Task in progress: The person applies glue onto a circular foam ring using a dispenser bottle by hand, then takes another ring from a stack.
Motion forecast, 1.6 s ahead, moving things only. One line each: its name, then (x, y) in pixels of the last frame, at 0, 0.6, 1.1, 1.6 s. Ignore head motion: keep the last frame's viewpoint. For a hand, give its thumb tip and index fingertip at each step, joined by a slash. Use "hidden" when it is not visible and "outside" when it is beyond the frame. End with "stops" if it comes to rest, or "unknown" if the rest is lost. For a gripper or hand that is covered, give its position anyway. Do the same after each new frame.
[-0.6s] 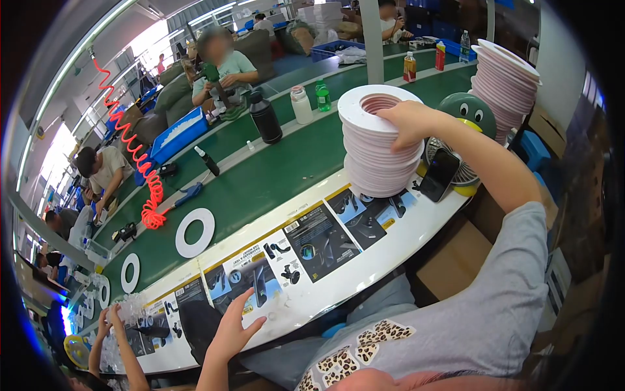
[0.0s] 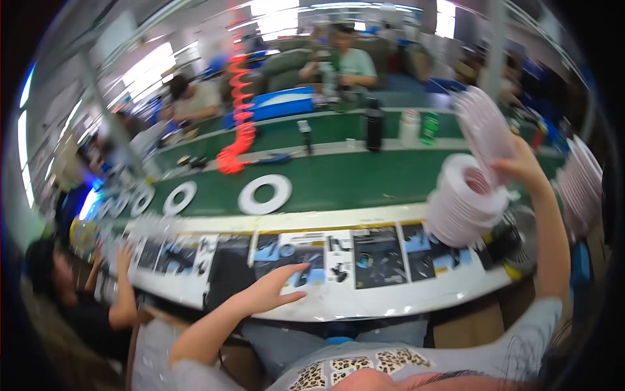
small stack of white foam rings: (485, 135) (285, 244) (197, 228) (201, 231)
left hand: (304, 296)/(306, 266) (221, 305)/(220, 293) (213, 309)/(189, 285) (228, 323)/(227, 299)
right hand: (493, 169)/(488, 142) (318, 286)/(305, 245) (213, 258)/(209, 232) (213, 255)/(202, 240)

